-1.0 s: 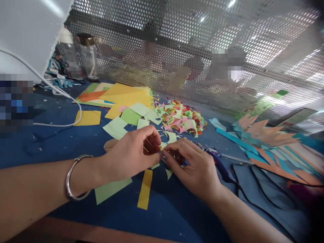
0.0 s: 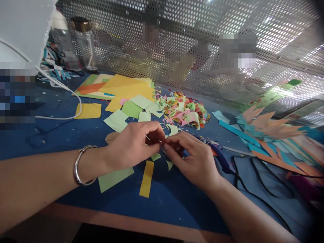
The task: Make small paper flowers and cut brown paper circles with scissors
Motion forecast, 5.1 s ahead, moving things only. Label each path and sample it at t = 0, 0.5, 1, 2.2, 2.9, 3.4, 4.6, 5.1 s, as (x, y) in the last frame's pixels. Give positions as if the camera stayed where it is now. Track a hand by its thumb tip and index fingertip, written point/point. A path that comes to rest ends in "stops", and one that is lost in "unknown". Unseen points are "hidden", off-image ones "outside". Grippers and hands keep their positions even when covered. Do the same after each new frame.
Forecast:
light green paper flower: (156, 157) (156, 157) (156, 157) (156, 157) (156, 157) (161, 157) (165, 142) (166, 144)
tiny yellow paper flower center: (163, 141) (163, 141) (165, 141) (163, 144) (157, 145) hidden hidden hidden
thin wire flower stem: (149, 138) hidden hidden (154, 133) (152, 135) hidden hidden hidden
left hand: (161, 146)/(164, 143) (166, 139)/(162, 137) (167, 142)/(163, 139) (165, 147)/(160, 137) (153, 143)/(156, 139) (154, 156)/(152, 156) (168, 149)/(170, 132) (167, 149)/(172, 133)
right hand: (167, 145)/(165, 148) (170, 143)/(168, 143) (168, 147)/(167, 143) (168, 147)/(166, 147) (173, 145)/(171, 144) (174, 145)/(172, 146) (169, 147)/(168, 147) (170, 146)/(169, 148)

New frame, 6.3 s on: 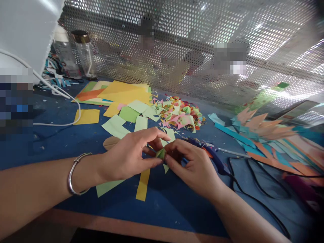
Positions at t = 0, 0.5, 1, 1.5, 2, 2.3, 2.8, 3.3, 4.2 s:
light green paper flower: (161, 155) (164, 156) (162, 156) (161, 157) (161, 158) (160, 157) (155, 175) (158, 165) (162, 159)
thin wire flower stem: hidden hidden hidden (148, 151) (150, 152) (150, 152) (152, 153) (153, 143) (153, 143)
left hand: (161, 162)/(169, 143) (166, 153)/(164, 143) (161, 155)/(167, 145) (157, 154)/(166, 147) (160, 157)/(161, 147) (162, 154)/(160, 144) (156, 170)/(159, 163) (167, 147)/(162, 148) (164, 156)/(160, 149)
right hand: (167, 157)/(166, 160) (170, 158)/(168, 162) (167, 158)/(166, 162) (168, 159)/(165, 161) (169, 159)/(164, 161) (168, 159)/(164, 162) (161, 173)/(153, 169) (166, 166)/(160, 165) (168, 160)/(163, 158)

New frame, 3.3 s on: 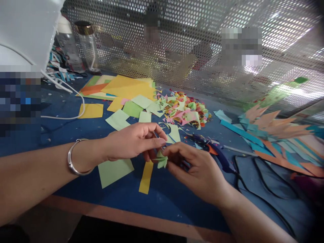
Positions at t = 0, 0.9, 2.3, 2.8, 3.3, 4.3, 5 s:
light green paper flower: (161, 160) (166, 154) (167, 154) (165, 153) (165, 158) (164, 157) (162, 155)
left hand: (171, 142)/(166, 143) (168, 151)/(164, 144) (166, 158)/(163, 155) (158, 154)/(160, 153) (160, 159)/(160, 158) (156, 156)/(155, 158) (155, 155)/(154, 157)
right hand: (169, 161)/(163, 160) (171, 155)/(166, 153) (171, 155)/(167, 154) (169, 156)/(165, 155) (168, 158)/(164, 160) (169, 157)/(163, 157) (168, 155)/(163, 158)

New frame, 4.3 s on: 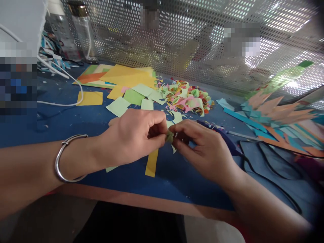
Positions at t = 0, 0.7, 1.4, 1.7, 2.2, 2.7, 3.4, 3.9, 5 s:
light green paper flower: (170, 137) (168, 136) (169, 136) (165, 124) (166, 119) (166, 120) (168, 123) (170, 130) (171, 133)
blue hot glue gun: (224, 138) (224, 138) (224, 138) (224, 138) (224, 138) (272, 121) (238, 128) (226, 139) (228, 144)
left hand: (162, 136)/(160, 138) (160, 136)/(159, 138) (162, 137)/(159, 138) (161, 127)/(157, 125) (163, 121)/(159, 119) (165, 124)/(161, 120) (164, 123)/(161, 125) (163, 129)/(164, 131) (162, 132)/(165, 134)
right hand: (175, 138)/(169, 138) (175, 135)/(168, 139) (174, 136)/(170, 140) (202, 126)/(201, 125) (220, 141)/(225, 144) (264, 126)/(266, 135) (219, 140)/(224, 152) (208, 151)/(214, 155) (210, 152)/(211, 159)

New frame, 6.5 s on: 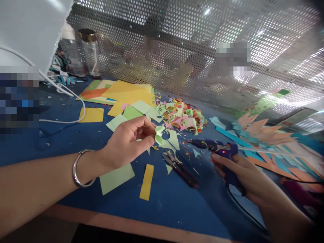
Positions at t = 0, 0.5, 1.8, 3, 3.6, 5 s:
light green paper flower: (159, 135) (162, 138) (162, 140) (164, 141) stops
tiny yellow paper flower center: (155, 148) (155, 148) (170, 140) (167, 143) stops
left hand: (157, 139)/(154, 137) (156, 140)/(154, 139) (152, 142)/(153, 141) (152, 142)/(155, 144) (153, 142)/(156, 144) (155, 143)/(159, 146)

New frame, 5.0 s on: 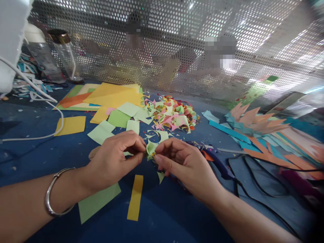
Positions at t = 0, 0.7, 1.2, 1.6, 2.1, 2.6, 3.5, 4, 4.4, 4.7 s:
right hand: (154, 157)/(156, 155) (153, 156)/(158, 155) (154, 155)/(158, 155) (152, 163)/(157, 160) (153, 163)/(160, 162) (152, 162)/(160, 162) (153, 161)/(157, 161) (160, 149)/(162, 153) (152, 161)/(157, 161) (154, 162)/(158, 163)

